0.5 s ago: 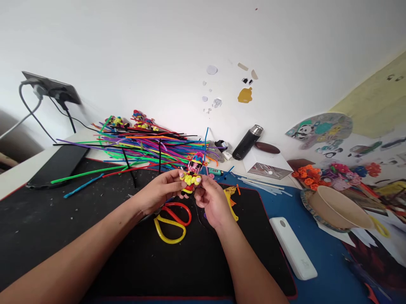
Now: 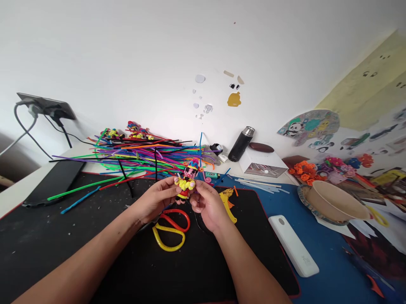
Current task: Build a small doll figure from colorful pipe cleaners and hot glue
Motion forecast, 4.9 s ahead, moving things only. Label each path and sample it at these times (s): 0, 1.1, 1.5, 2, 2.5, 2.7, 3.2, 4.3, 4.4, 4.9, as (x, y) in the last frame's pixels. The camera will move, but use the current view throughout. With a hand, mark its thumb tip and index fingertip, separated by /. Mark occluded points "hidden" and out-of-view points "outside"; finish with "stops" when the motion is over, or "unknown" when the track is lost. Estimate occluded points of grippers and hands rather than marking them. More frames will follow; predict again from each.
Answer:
left hand: (183, 189)/(184, 187) (174, 184)/(177, 186) (178, 186)/(182, 185) (181, 186)/(183, 183) stops
right hand: (196, 181)/(192, 187) (196, 181)/(186, 178) (196, 182)/(185, 181) (196, 180)/(189, 180) (209, 174)/(205, 184) (217, 170)/(213, 191) (204, 177)/(201, 180) (204, 176)/(204, 194) (202, 177)/(199, 190) (205, 171)/(201, 176)

